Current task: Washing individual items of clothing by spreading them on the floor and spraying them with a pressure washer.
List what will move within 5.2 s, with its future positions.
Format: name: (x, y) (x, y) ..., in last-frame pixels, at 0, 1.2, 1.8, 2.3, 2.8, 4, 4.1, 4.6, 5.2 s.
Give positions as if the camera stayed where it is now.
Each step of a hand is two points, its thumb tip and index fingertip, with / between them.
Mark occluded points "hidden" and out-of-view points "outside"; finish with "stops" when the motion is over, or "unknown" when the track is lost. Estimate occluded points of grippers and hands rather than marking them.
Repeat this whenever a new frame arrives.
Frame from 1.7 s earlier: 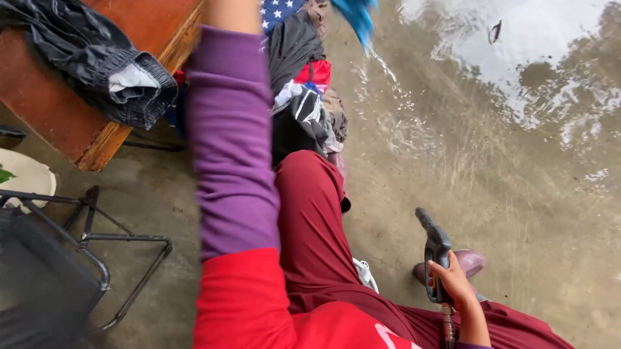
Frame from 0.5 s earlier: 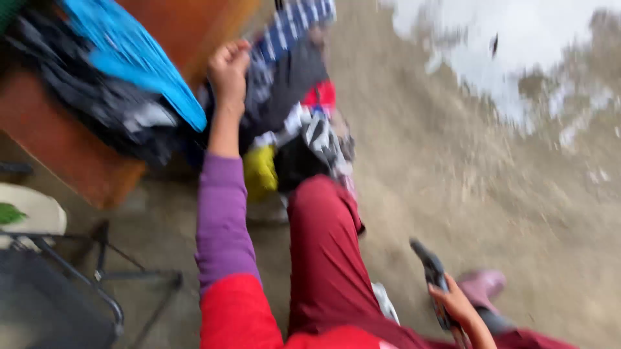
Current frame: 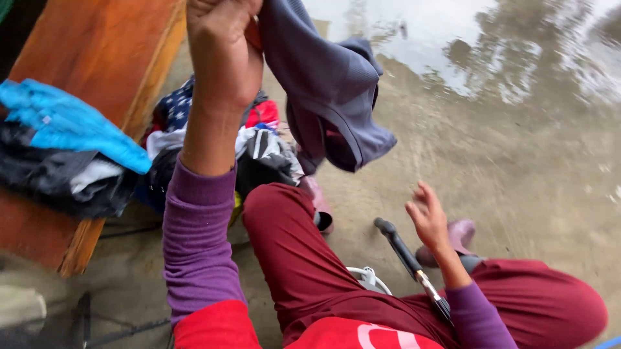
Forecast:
gray-blue T-shirt: (328, 92) (447, 162) (414, 123) (442, 123) (433, 188) (428, 171) (416, 166) (400, 152) (404, 130)
left hand: outside (429, 125)/(454, 118) (365, 61)/(361, 70) (443, 66)/(458, 62) (426, 173)/(434, 137) (410, 136)/(420, 137) (412, 133)/(421, 135) (355, 76)/(355, 82) (323, 146)/(324, 144)
right hand: (407, 209)/(421, 187) (474, 146)/(483, 117) (480, 153)/(481, 153) (405, 184)/(392, 167) (472, 155)/(456, 154) (447, 163)/(467, 141) (420, 181)/(434, 155) (496, 134)/(492, 147) (436, 195)/(428, 191)

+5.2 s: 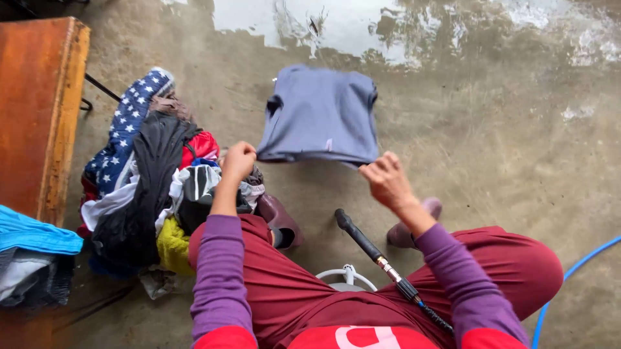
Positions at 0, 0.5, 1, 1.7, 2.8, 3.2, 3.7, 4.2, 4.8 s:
gray-blue T-shirt: (320, 114) (313, 115) (316, 127) (319, 127) (328, 131) (327, 132) (322, 132) (307, 145) (318, 155)
black pressure washer gun: (370, 249) (365, 235) (365, 175) (332, 196) (352, 201) (376, 206) (375, 186) (365, 187) (350, 190)
left hand: (253, 154)/(254, 151) (323, 189)/(327, 188) (341, 210)/(341, 198) (344, 213)/(346, 207) (353, 219)/(350, 209) (352, 217)/(349, 208) (350, 214)/(347, 205) (349, 210)/(350, 214) (386, 239)/(382, 235)
right hand: (367, 170)/(360, 168) (363, 254)/(366, 233) (374, 222)/(368, 200) (349, 219)/(344, 192) (370, 223)/(362, 193) (389, 226)/(388, 199) (389, 211)/(393, 183) (374, 209)/(381, 183) (360, 208)/(366, 183)

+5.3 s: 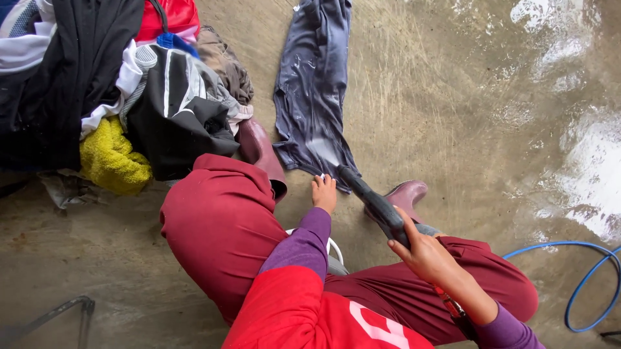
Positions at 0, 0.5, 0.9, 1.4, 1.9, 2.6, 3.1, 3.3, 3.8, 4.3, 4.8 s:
gray-blue T-shirt: (313, 89) (315, 93) (320, 96) (316, 102) (314, 104) (314, 108) (314, 109) (310, 109) (308, 111) stops
black pressure washer gun: (380, 210) (363, 215) (368, 218) (390, 188) (401, 192) (414, 153) (372, 180) (378, 140) (377, 141) (402, 149) (423, 172)
left hand: (330, 188)/(333, 181) (312, 180)/(325, 171) (329, 179)/(329, 169) (326, 201)/(327, 189) (325, 208)/(326, 200) (324, 207)/(330, 202) (323, 201)/(329, 202) (323, 201)/(329, 202) (322, 200)/(329, 202) (321, 201)/(327, 203) (326, 192)/(322, 192)
right hand: (392, 243)/(397, 208) (377, 249)/(378, 212) (381, 250)/(382, 212) (395, 226)/(406, 188) (403, 226)/(419, 193) (412, 192)/(431, 161) (378, 208)/(385, 176) (377, 178)/(393, 143) (376, 181)/(392, 147) (404, 182)/(418, 167) (428, 209)/(438, 196)

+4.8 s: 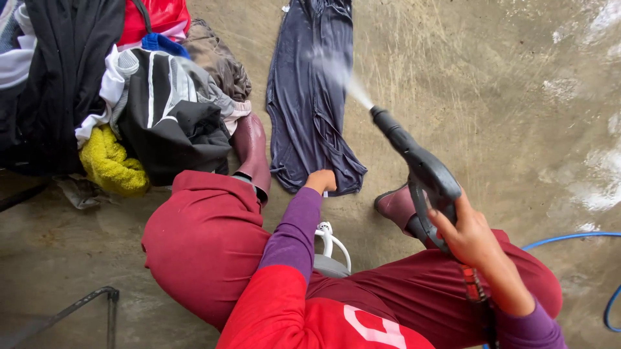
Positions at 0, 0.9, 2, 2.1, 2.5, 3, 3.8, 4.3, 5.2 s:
gray-blue T-shirt: (310, 97) (323, 84) (318, 89) (318, 90) (318, 87) (320, 75) (331, 55) (322, 76) (322, 80)
black pressure washer gun: (425, 173) (462, 161) (399, 179) (396, 176) (406, 193) (428, 186) (440, 226) (366, 236) (394, 211)
left hand: (333, 180)/(329, 180) (395, 109)/(408, 100) (327, 178)/(338, 175) (328, 178)/(339, 175) (325, 173)/(334, 169) (322, 143)/(324, 143) (317, 149)/(314, 143) (317, 171)/(317, 168) (318, 180)/(311, 171)
right hand: (428, 214)/(442, 198) (459, 212)/(463, 199) (404, 214)/(418, 178) (401, 212)/(415, 176) (411, 227)/(424, 193) (423, 229)/(441, 202) (436, 280)/(457, 250) (376, 279)/(389, 240) (391, 256)/(412, 226)

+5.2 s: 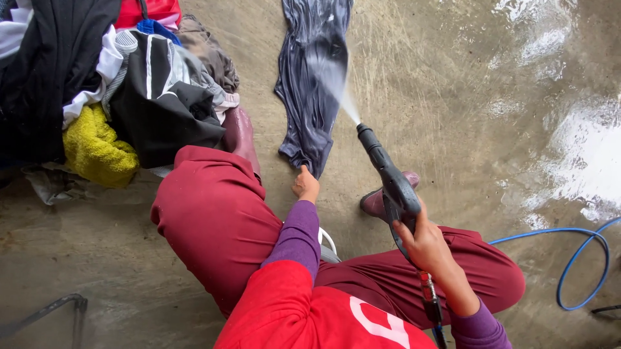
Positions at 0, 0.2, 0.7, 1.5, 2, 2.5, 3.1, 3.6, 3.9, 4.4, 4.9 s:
gray-blue T-shirt: (313, 82) (314, 81) (315, 92) (318, 94) (319, 90) (321, 95) (320, 98) (317, 95) stops
black pressure washer gun: (395, 184) (403, 184) (397, 201) (384, 201) (386, 194) (366, 196) (389, 208) (390, 189) (416, 145) (367, 162) (352, 162)
left hand: (312, 177)/(304, 169) (317, 160)/(302, 151) (355, 192)/(357, 166) (324, 177)/(329, 158) (325, 167)/(324, 156) (331, 188)/(328, 171) (314, 174)/(318, 167) (319, 187)/(324, 182) (321, 190)/(325, 187) (321, 191)/(325, 189) (317, 201)/(319, 197)
right hand: (396, 224)/(411, 198) (402, 225)/(417, 200) (408, 239)/(419, 207) (396, 238)/(404, 204) (395, 233)/(405, 203) (378, 229)/(385, 199) (395, 239)/(407, 216) (391, 219)/(406, 208) (408, 185)/(427, 184) (372, 196)/(388, 167) (359, 197)/(369, 166)

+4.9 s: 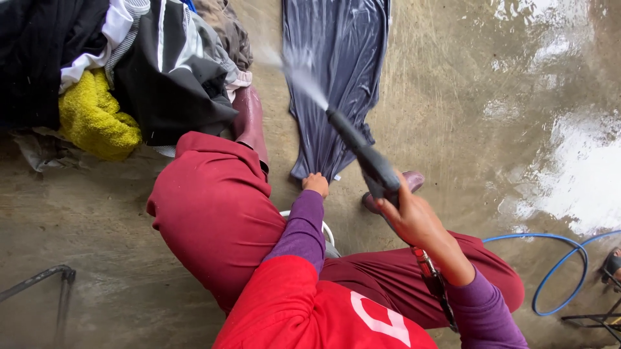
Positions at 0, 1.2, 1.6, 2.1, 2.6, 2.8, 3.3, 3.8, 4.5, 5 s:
gray-blue T-shirt: (333, 80) (328, 102) (333, 103) (335, 103) (335, 99) (334, 101) (332, 100) (330, 99) (318, 80) (396, 63)
black pressure washer gun: (374, 165) (455, 151) (438, 170) (412, 176) (384, 180) (389, 172) (395, 200) (432, 209) (419, 203) (414, 223)
left hand: (320, 193)/(322, 189) (350, 196)/(346, 178) (348, 210)/(338, 201) (337, 186)/(341, 181) (323, 183)/(332, 177) (322, 183)/(332, 177) (319, 186)/(330, 176) (313, 188)/(330, 168) (322, 165)/(324, 161) (388, 20)/(390, 10)
right hand: (378, 203)/(390, 171) (448, 185)/(462, 188) (434, 201)/(449, 199) (418, 205)/(431, 182) (396, 212)/(402, 183) (394, 211)/(404, 180) (406, 230)/(413, 203) (437, 242)/(445, 225) (419, 242)/(430, 211) (408, 227)/(419, 203)

